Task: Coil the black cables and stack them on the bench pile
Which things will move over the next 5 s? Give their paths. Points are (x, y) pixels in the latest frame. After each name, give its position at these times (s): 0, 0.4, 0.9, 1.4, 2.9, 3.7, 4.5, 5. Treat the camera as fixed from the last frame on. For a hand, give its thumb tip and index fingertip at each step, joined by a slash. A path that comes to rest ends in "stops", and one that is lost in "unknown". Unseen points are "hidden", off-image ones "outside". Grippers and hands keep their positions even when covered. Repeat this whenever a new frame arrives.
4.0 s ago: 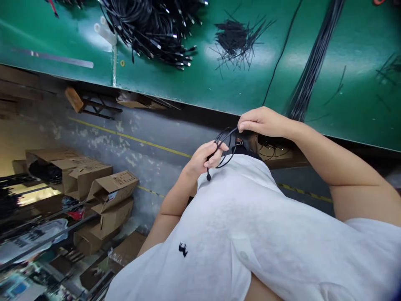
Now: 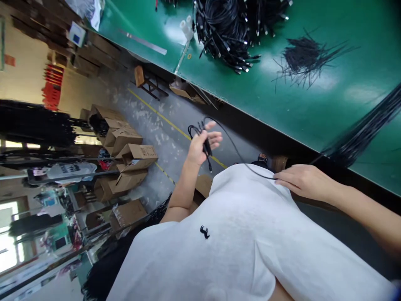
black cable: (203, 138) (241, 157) (207, 146) (217, 147) (242, 178) (234, 166) (249, 133) (251, 121)
left hand: (206, 129)/(212, 123) (226, 142)/(236, 147) (190, 134)/(198, 126) (229, 145)/(234, 143) (247, 182)/(249, 192) (238, 168)/(240, 166) (246, 135)/(243, 148) (251, 118)/(247, 135)
right hand: (278, 179)/(276, 179) (286, 133)/(284, 139) (328, 144)/(323, 145) (264, 171)/(262, 172) (241, 166)/(237, 168) (236, 163)/(235, 158) (303, 58)/(300, 63) (303, 64)/(303, 66)

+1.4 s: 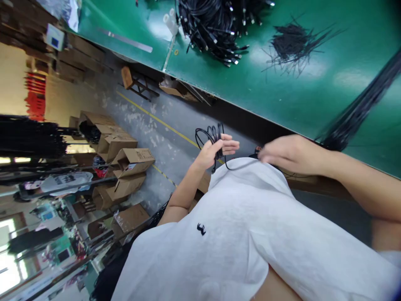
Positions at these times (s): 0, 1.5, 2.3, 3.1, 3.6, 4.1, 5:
black cable: (212, 142) (239, 171) (231, 161) (243, 126) (244, 114) (250, 120) (270, 104)
left hand: (224, 139)/(229, 138) (244, 174)/(247, 184) (235, 162)/(237, 160) (240, 129)/(239, 142) (244, 110)/(242, 128) (248, 116)/(245, 132) (269, 99)/(266, 113)
right hand: (260, 162)/(258, 164) (238, 159)/(234, 161) (232, 158)/(231, 153) (292, 46)/(289, 52) (292, 52)/(293, 54) (294, 58)/(293, 59) (264, 111)/(263, 117)

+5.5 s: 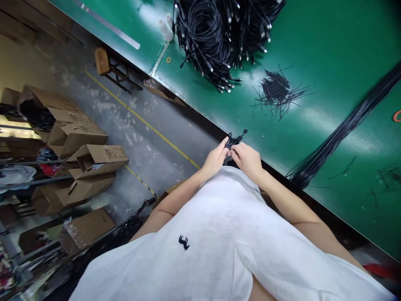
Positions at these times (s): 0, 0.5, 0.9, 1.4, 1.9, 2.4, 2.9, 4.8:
black cable: (232, 145) (217, 170) (217, 168) (236, 134) (235, 128) (258, 131) (243, 149) hidden
left hand: (227, 149)/(228, 138) (222, 154)/(227, 156) (224, 156)/(229, 154) (238, 137)/(236, 136) (245, 140)/(249, 135) (250, 145)/(254, 138) (254, 133)/(254, 139) (207, 93)/(212, 86)
right hand: (231, 151)/(230, 154) (222, 159)/(224, 158) (226, 155)/(229, 157) (241, 137)/(241, 137) (249, 142)/(247, 144) (255, 144)/(253, 144) (252, 133)/(249, 137) (267, 174)/(268, 175)

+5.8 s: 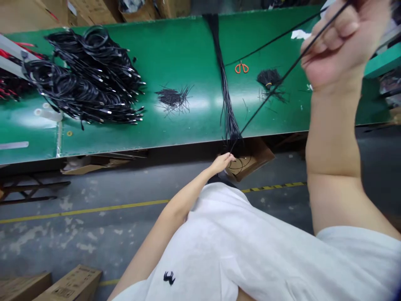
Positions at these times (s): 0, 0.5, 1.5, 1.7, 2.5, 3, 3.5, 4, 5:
black cable: (285, 77) (270, 111) (144, 209) (174, 201) (151, 197) (133, 209) (168, 190) (148, 200) (184, 183)
left hand: (236, 156)/(237, 160) (198, 171)/(198, 176) (79, 255)/(91, 246) (158, 214)/(161, 202) (119, 213)/(131, 208) (111, 221)/(117, 222) (170, 191)/(175, 187) (106, 217)/(110, 201) (179, 187)/(191, 187)
right hand: outside/(290, 32) (345, 52)/(317, 66) (209, 169)/(213, 171) (210, 188)/(215, 186) (226, 112)/(227, 110) (212, 142)/(219, 144) (193, 195)/(202, 193) (233, 133)/(234, 134) (199, 156)/(207, 158)

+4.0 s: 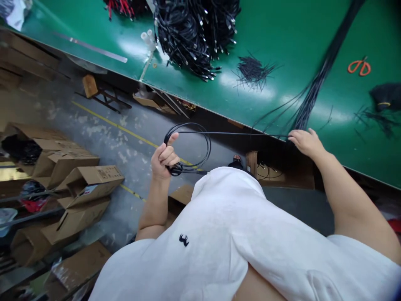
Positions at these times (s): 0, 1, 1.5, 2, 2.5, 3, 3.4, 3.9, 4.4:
black cable: (187, 148) (230, 147) (190, 131) (168, 130) (235, 154) (204, 129) (244, 128) (266, 151) hidden
left hand: (161, 141)/(169, 131) (226, 151)/(232, 158) (155, 138)/(157, 150) (142, 132)/(141, 134) (228, 161)/(228, 168) (173, 119)/(182, 111) (238, 140)/(238, 144) (260, 180)/(251, 181) (238, 144)/(235, 140)
right hand: (291, 136)/(290, 138) (250, 137)/(254, 144) (361, 75)/(342, 86) (362, 102)/(352, 114) (250, 136)/(251, 141) (283, 151)/(285, 154) (255, 157)/(258, 159) (263, 163)/(255, 166) unknown

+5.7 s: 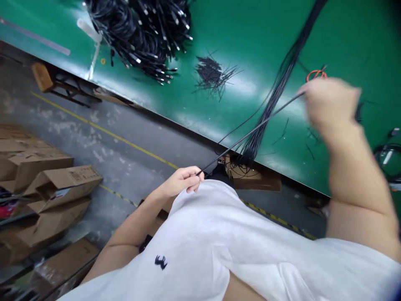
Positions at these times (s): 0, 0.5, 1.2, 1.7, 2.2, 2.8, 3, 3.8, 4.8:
black cable: (251, 132) (197, 141) (176, 172) (195, 155) (165, 169) (154, 164) (186, 173) (168, 168) (183, 176)
left hand: (200, 178)/(200, 181) (134, 184)/(133, 188) (171, 168)/(176, 165) (184, 171)/(186, 175) (133, 163)/(147, 153) (137, 159)/(147, 148) (188, 170)/(198, 168) (148, 163)/(160, 156) (161, 169)/(175, 176)

